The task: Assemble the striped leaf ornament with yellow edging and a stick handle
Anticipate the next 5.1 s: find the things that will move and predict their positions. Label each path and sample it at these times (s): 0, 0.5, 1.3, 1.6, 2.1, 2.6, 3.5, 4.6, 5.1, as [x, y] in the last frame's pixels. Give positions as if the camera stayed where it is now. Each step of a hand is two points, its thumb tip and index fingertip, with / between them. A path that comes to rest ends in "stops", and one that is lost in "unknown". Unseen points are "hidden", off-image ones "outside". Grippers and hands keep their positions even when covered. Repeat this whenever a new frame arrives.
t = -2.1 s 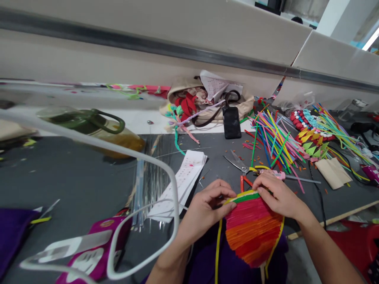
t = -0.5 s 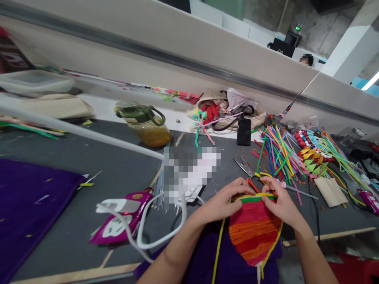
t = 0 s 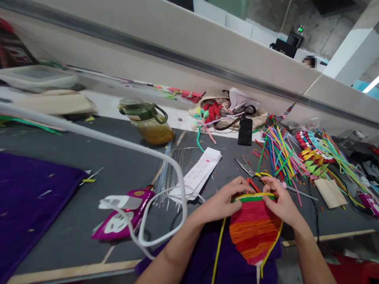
striped leaf ornament with yellow edging and stick handle: [255, 227] [255, 228] [256, 228] [256, 228] [255, 228] [256, 225] [258, 220] stops
left hand: [242, 203]/[257, 197] [239, 204]/[250, 200] [240, 203]/[247, 199] [240, 205]/[255, 197] [240, 205]/[256, 199] [244, 202]/[255, 190] [248, 193]/[246, 188] [242, 192]/[243, 190] [242, 196]/[244, 193]
right hand: [266, 197]/[261, 181] [266, 197]/[263, 181] [267, 196]/[265, 180] [267, 196]/[264, 180] [266, 197]/[263, 180] [267, 195]/[265, 191] [271, 192]/[265, 184] [272, 192]/[265, 187] [272, 191]/[265, 187]

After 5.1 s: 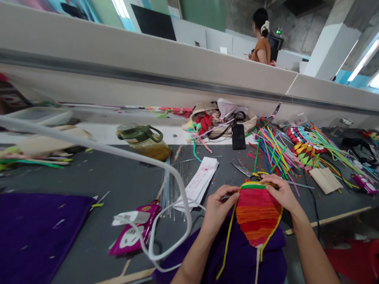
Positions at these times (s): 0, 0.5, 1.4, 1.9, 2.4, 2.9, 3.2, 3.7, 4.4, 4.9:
right hand: [267, 186]/[260, 183] [267, 186]/[260, 183] [267, 186]/[260, 184] [268, 186]/[261, 184] [267, 187]/[260, 184] [267, 187]/[260, 185] [263, 188]/[257, 183] [257, 189]/[251, 187] [256, 188]/[249, 188] [254, 187]/[248, 189]

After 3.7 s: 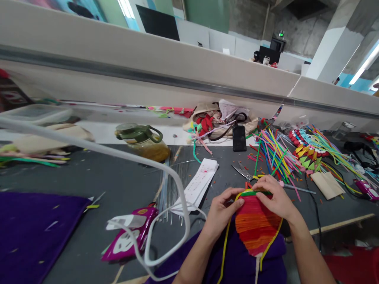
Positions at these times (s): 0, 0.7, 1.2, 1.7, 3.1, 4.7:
left hand: [246, 201]/[246, 193] [246, 201]/[246, 193] [245, 202]/[243, 193] [246, 201]/[243, 196] [248, 198]/[246, 192] [242, 195]/[240, 197]
right hand: [258, 194]/[252, 192] [257, 193]/[250, 193] [255, 192]/[249, 194] [252, 192]/[247, 192] [249, 191]/[242, 184] [266, 258]/[271, 235]

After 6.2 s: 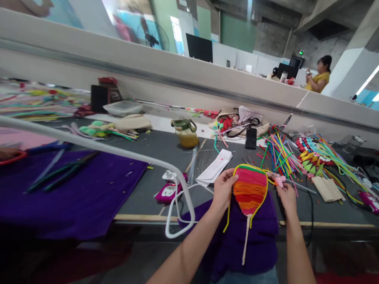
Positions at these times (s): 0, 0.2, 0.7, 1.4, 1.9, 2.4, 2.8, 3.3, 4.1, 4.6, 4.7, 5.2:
pink hot glue gun: [278, 181] [291, 180] [292, 184] [267, 183] [263, 182] [263, 182] [263, 182] [263, 183] [261, 185] stops
right hand: [277, 185]/[279, 187] [287, 184]/[286, 187] [284, 192]/[282, 192] [257, 187]/[258, 187] [254, 185]/[254, 186] [254, 185]/[255, 187] [254, 186]/[254, 182] [254, 186]/[255, 183] [253, 188]/[254, 188] [252, 189]/[253, 193] stops

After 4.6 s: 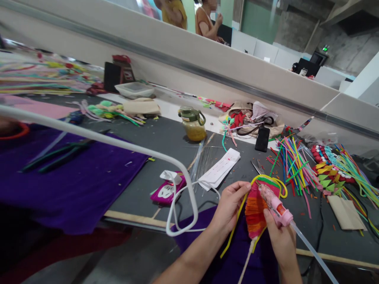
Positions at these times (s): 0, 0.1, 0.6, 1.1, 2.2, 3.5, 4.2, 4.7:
pink hot glue gun: [276, 207] [276, 207] [275, 208] [275, 210] [274, 213] [274, 216] stops
right hand: [265, 210]/[263, 211] [265, 210]/[263, 212] [264, 213]/[262, 208] [264, 215]/[262, 208] [264, 218]/[261, 212] [264, 221]/[261, 215] [263, 220]/[261, 220] [263, 223]/[261, 220]

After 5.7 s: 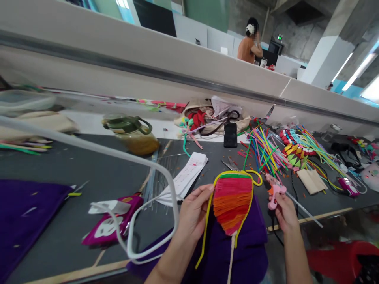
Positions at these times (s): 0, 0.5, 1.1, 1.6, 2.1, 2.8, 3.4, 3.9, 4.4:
pink hot glue gun: [275, 190] [296, 183] [314, 183] stops
left hand: [218, 189]/[214, 187] [218, 189]/[214, 187] [219, 189]/[214, 186] [218, 188]/[214, 186] [216, 189]/[214, 189] [215, 190]/[212, 190] [217, 195]/[216, 197] [219, 194]/[217, 197] [222, 192]/[219, 196]
right hand: [275, 193]/[273, 193] [295, 188]/[296, 182] [318, 188]/[319, 182] [323, 189]/[320, 182] [276, 177]/[274, 169] [224, 184]/[220, 159] [226, 182]/[220, 162] [227, 182]/[223, 168] [232, 181]/[224, 175]

